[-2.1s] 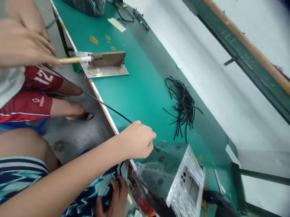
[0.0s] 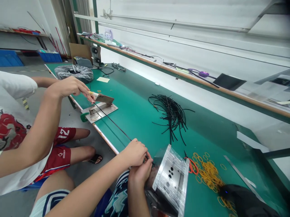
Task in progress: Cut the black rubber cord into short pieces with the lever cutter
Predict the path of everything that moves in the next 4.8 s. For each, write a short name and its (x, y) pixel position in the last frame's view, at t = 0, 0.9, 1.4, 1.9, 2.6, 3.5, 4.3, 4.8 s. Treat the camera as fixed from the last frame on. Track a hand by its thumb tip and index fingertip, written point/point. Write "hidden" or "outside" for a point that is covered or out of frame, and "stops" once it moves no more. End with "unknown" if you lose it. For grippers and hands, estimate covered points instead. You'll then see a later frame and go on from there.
black rubber cord piece: (121, 131) (123, 133) (124, 133) (123, 131) (122, 134) (126, 138) stops
black rubber cord piece: hidden hidden hidden hidden hidden (94, 126) (115, 136) (115, 133)
left hand: (146, 155)/(143, 157) (127, 153)/(130, 148) (128, 154)/(130, 149) (127, 154)/(130, 149) (127, 154)/(130, 148) (103, 126)/(102, 128) (111, 114)/(113, 113) (127, 143)/(124, 147)
right hand: (152, 158)/(147, 153) (151, 155)/(149, 153) (151, 155)/(150, 152) (151, 155)/(150, 152) (151, 155)/(150, 152) (151, 155)/(150, 152) (129, 148)/(129, 152) (131, 153)/(129, 150)

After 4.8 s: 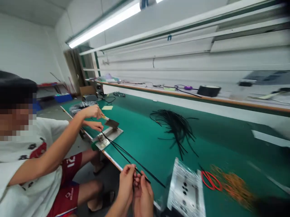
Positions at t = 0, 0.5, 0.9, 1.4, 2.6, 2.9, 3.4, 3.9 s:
black rubber cord piece: (137, 162) (129, 159) (129, 158) (130, 159) stops
black rubber cord piece: (125, 157) (127, 157) (128, 157) (130, 158) (129, 159) (129, 159) (130, 159) (131, 161)
left hand: (136, 165)/(135, 172) (146, 171)/(145, 178) (149, 170)/(150, 178) (140, 170)/(143, 174) stops
right hand: (143, 177)/(140, 175) (156, 178)/(151, 177) (161, 179)/(157, 182) (161, 180)/(157, 179) stops

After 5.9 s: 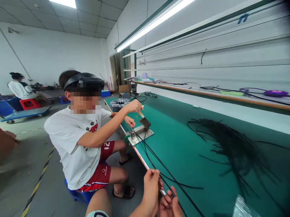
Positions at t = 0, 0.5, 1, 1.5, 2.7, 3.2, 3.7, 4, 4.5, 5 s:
black rubber cord piece: (169, 172) (169, 172) (163, 164) (164, 165) (167, 168) hidden hidden hidden hidden hidden
black rubber cord piece: (148, 158) (163, 167) (163, 161) (164, 162) (164, 168) (172, 174) (172, 174) (172, 174) (172, 174) hidden
black rubber cord piece: hidden hidden hidden hidden hidden hidden (148, 156) (152, 162) (158, 170) (160, 172)
left hand: (160, 168)/(159, 176) (170, 172)/(168, 180) (180, 181)/(179, 187) (185, 186)/(183, 192) (176, 174)/(175, 179) (152, 166)/(150, 168) (154, 160)/(157, 167) (173, 190)/(177, 197) (163, 166)/(163, 171) (166, 175)/(165, 181)
right hand: (177, 195)/(172, 187) (188, 191)/(178, 185) (199, 199)/(188, 194) (207, 207)/(197, 200) (205, 204)/(195, 199) (193, 200)/(189, 197) (187, 200)/(180, 196) (175, 197)/(172, 194) outside/(180, 210) (189, 196)/(179, 192)

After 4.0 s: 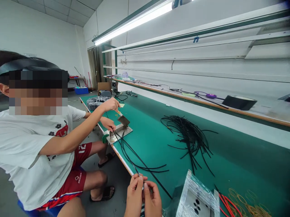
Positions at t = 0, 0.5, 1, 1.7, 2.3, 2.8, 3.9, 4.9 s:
black rubber cord piece: (128, 157) (134, 164) (135, 165) (136, 156) (136, 156) (140, 159) (145, 162) hidden
black rubber cord piece: hidden hidden hidden hidden hidden hidden (117, 145) (131, 162)
left hand: (145, 178)/(148, 183) (137, 159)/(138, 164) (140, 166)/(140, 172) (150, 170)/(152, 176) (148, 172)/(148, 176) (148, 174)/(149, 177) (122, 144)/(126, 149) (142, 168)/(138, 173)
right hand: (146, 184)/(145, 182) (154, 198)/(150, 194) (157, 180)/(150, 179) (171, 187)/(163, 184) (173, 189)/(164, 183) (173, 188)/(165, 184) (167, 183)/(166, 181) (151, 186)/(148, 177)

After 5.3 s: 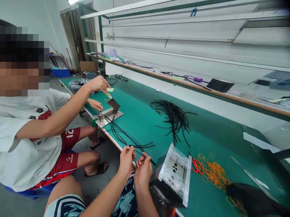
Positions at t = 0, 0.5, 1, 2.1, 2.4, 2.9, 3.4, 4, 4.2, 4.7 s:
black rubber cord piece: (126, 142) (127, 135) (128, 136) (130, 137) (130, 139) (129, 139) hidden hidden hidden hidden
black rubber cord piece: hidden hidden hidden hidden hidden hidden (109, 131) (120, 131) (123, 131) (125, 139)
left hand: (135, 145)/(132, 151) (139, 143)/(137, 147) (141, 148)/(139, 149) (138, 147)/(139, 148) (131, 138)/(131, 142) (118, 142)/(119, 141) (112, 130)/(113, 131) (125, 134)/(123, 135) (130, 133)/(127, 136) (134, 142)/(130, 147)
right hand: (150, 155)/(145, 153) (155, 156)/(151, 154) (157, 156)/(152, 154) (157, 156)/(153, 155) (157, 155)/(153, 154) (135, 150)/(137, 148) (140, 139)/(140, 138) (139, 150)/(137, 152) (141, 151)/(139, 153) (147, 150)/(140, 149)

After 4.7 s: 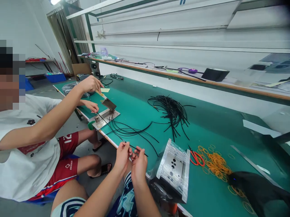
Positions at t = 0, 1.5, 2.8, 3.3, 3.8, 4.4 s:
black rubber cord piece: (121, 139) (127, 136) (133, 134) hidden hidden hidden
black rubber cord: hidden hidden (103, 123) (107, 125) (113, 129) (118, 138)
left hand: (131, 141)/(128, 147) (145, 149)/(145, 153) (105, 134)/(107, 134) (116, 134)/(118, 135) unknown
right hand: (144, 148)/(138, 147) (154, 152)/(150, 151) (142, 150)/(145, 150) (141, 143)/(143, 144) (135, 151)/(133, 154) (147, 154)/(143, 154)

